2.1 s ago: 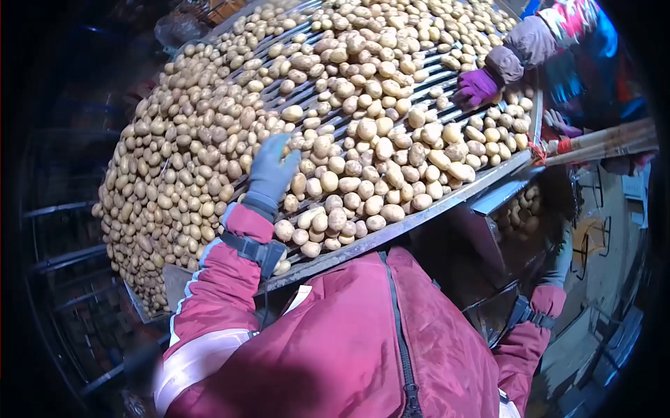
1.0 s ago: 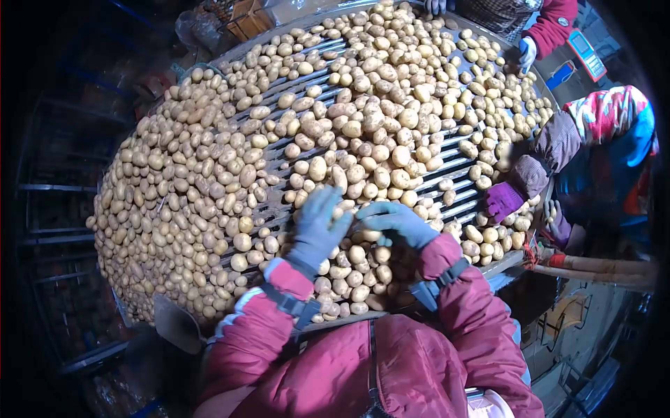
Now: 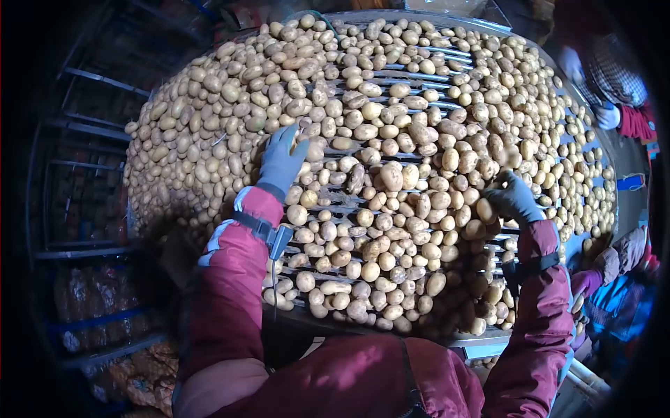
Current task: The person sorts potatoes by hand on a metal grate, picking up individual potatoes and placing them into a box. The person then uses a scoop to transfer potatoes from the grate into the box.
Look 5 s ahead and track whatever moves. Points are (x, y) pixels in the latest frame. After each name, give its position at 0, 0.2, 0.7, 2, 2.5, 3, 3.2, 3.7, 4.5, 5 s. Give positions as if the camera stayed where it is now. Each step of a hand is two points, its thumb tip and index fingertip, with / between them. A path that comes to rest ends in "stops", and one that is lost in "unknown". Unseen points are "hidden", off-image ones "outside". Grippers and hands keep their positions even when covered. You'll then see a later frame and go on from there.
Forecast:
oval yellow potato: (486, 209) (491, 242) (440, 269) (414, 317) (480, 396) hidden hidden hidden hidden hidden
oval yellow potato: (500, 182) (485, 218) (440, 248) (427, 300) (495, 395) hidden hidden hidden hidden hidden
oblong pale potato: hidden hidden hidden (408, 297) (496, 381) hidden hidden hidden hidden hidden
oval tan potato: hidden hidden hidden hidden hidden hidden hidden (336, 305) (361, 314) (339, 334)
small oval potato: hidden hidden hidden hidden hidden hidden hidden hidden (347, 299) (331, 312)
left hand: (301, 147)/(294, 130) (339, 124)/(331, 106) (332, 144)/(332, 126) (393, 310)/(395, 301) (333, 279)/(337, 265) (285, 185)/(276, 161) (340, 259)/(344, 231) (313, 218)/(307, 200) (300, 246)/(297, 230) (282, 294)/(291, 283)
right hand: (485, 192)/(496, 185) (495, 212)/(483, 210) (452, 240)/(429, 240) (441, 300)/(422, 286) (493, 403)/(499, 391) (435, 323)/(431, 307) (382, 295)/(375, 282) (351, 294)/(345, 290) (348, 307)/(342, 296) (339, 306)/(327, 305)

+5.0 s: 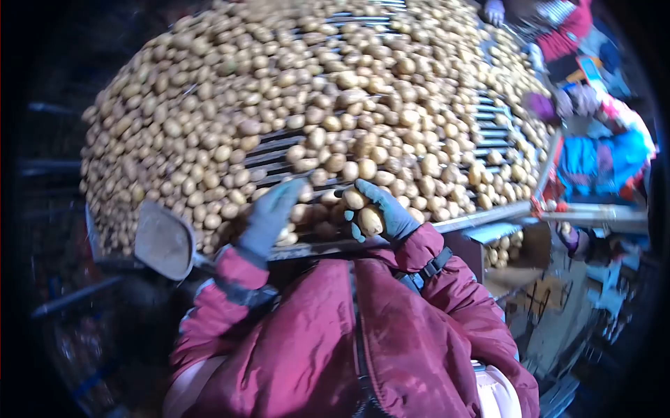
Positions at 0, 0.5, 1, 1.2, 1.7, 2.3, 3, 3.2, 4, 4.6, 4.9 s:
oval tan potato: (370, 222) (521, 258) hidden hidden hidden hidden hidden hidden hidden hidden hidden
small oval potato: (354, 199) (520, 244) hidden hidden hidden hidden hidden hidden hidden hidden hidden
round brown potato: hidden hidden hidden hidden (339, 164) (343, 185) (376, 235) (374, 249) (512, 258) hidden hidden
left hand: (296, 197)/(301, 189) (284, 237)/(283, 221) (240, 200)/(228, 183) (225, 214)/(208, 199) (269, 203)/(262, 187) (298, 199)/(296, 176) (316, 208)/(315, 194) (332, 215)/(333, 197) (268, 168)/(273, 157) (226, 206)/(225, 195) (261, 204)/(254, 191)
right hand: (362, 182)/(346, 196) (531, 254)/(523, 250) (339, 212)/(331, 203) (307, 219)/(300, 212) (337, 169)/(334, 158) (331, 175)/(327, 181) (360, 213)/(354, 206) (365, 223)/(357, 219) (536, 255)/(539, 248) (339, 171)/(340, 160) (350, 158)/(346, 159)

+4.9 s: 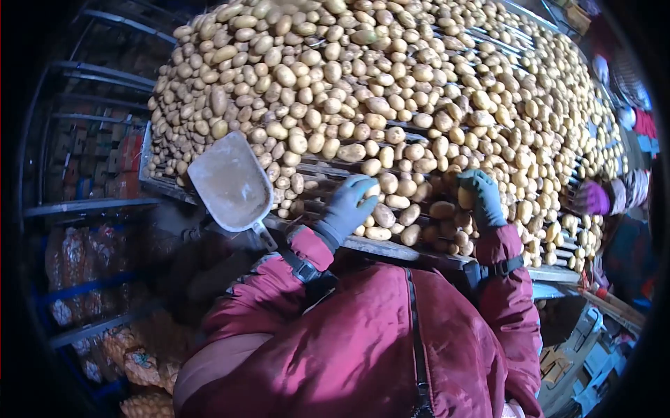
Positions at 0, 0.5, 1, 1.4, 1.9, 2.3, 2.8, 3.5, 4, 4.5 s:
oblong tan potato: (466, 196) (454, 201) (439, 212) (424, 212) (410, 209) (436, 244) (551, 327) hidden hidden hidden
large oblong yellow potato: hidden hidden hidden (324, 156) (374, 166) (422, 224) (554, 314) hidden hidden hidden
left hand: (367, 190)/(363, 174) (367, 182)/(360, 162) (297, 136)/(281, 119) (331, 164)/(324, 141) (369, 170)/(378, 148) (431, 221)/(438, 200) (373, 125)/(374, 116) (362, 167)/(362, 155) (362, 188)/(358, 171) (360, 109)/(342, 90)
right hand: (467, 179)/(462, 178) (453, 177)/(443, 177) (433, 191)/(426, 189) (418, 201)/(409, 186) (421, 179)/(401, 177) (454, 208)/(434, 208) (568, 320)/(569, 312) (426, 197)/(417, 196) (423, 206)/(416, 204) (474, 191)/(461, 193)

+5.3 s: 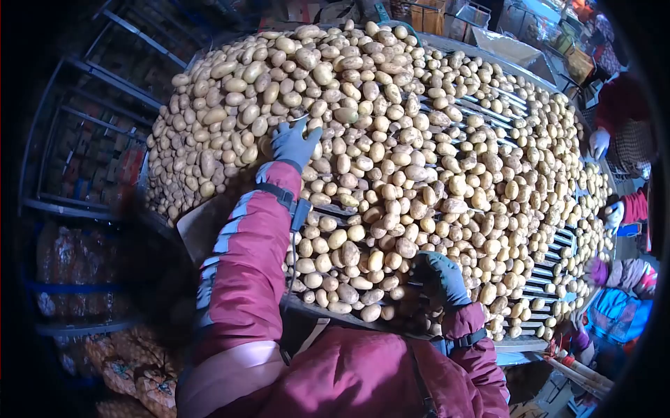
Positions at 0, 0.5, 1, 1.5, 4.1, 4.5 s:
left hand: (319, 137)/(303, 123) (371, 160)/(362, 136) (386, 202)/(388, 186) (400, 154)/(399, 141) (452, 280)/(460, 261) (450, 284)/(458, 262)
right hand: (431, 259)/(422, 254) (428, 255)/(419, 256) (427, 255)/(419, 251) (418, 266)/(421, 260) (519, 395)/(520, 386) outside

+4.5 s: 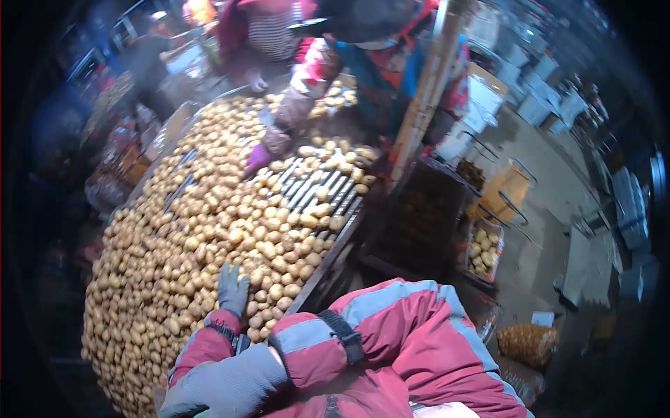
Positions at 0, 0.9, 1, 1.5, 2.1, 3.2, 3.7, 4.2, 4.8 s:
oblong brownish potato: hidden hidden hidden hidden hidden hidden (223, 206) (246, 196) (237, 193)
left hand: (247, 280)/(236, 267) (151, 320)/(145, 312) (147, 326)/(141, 319) (157, 352)/(152, 348) (190, 333)/(188, 329) (241, 276)/(230, 265) (196, 238)/(191, 233) (210, 205)/(206, 207) (203, 278)/(197, 271)

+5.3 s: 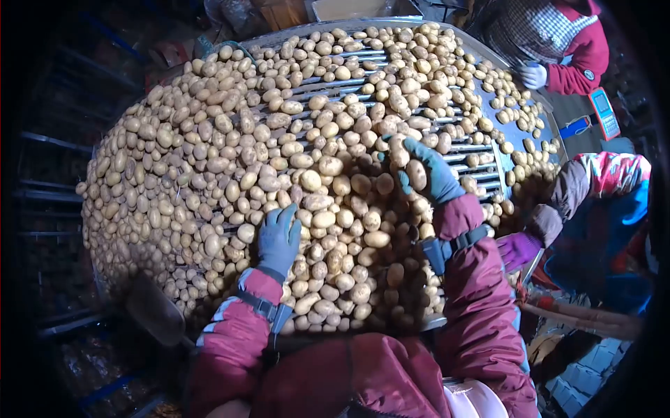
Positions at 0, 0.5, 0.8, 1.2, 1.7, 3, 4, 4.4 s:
oblong brownish potato: (416, 175) (342, 290) (347, 336) (452, 367) hidden hidden hidden hidden
oval tan potato: (399, 153) (334, 264) (418, 323) (479, 360) hidden hidden hidden hidden
oblong pale potato: hidden (312, 271) (406, 325) (467, 351) hidden hidden hidden hidden
left hand: (296, 229)/(294, 214) (308, 260)/(322, 247) (343, 317)/(353, 300) (334, 310)/(341, 292) (267, 228)/(260, 211) (371, 260)/(371, 234) (367, 284)/(370, 256) (369, 256)/(370, 230)
right hand: (415, 140)/(401, 139) (355, 259)/(336, 250) (356, 318)/(344, 304) (480, 362)/(472, 344) (419, 291)/(421, 275) (463, 234)/(462, 219) (388, 299)/(387, 273) (475, 236)/(474, 224)

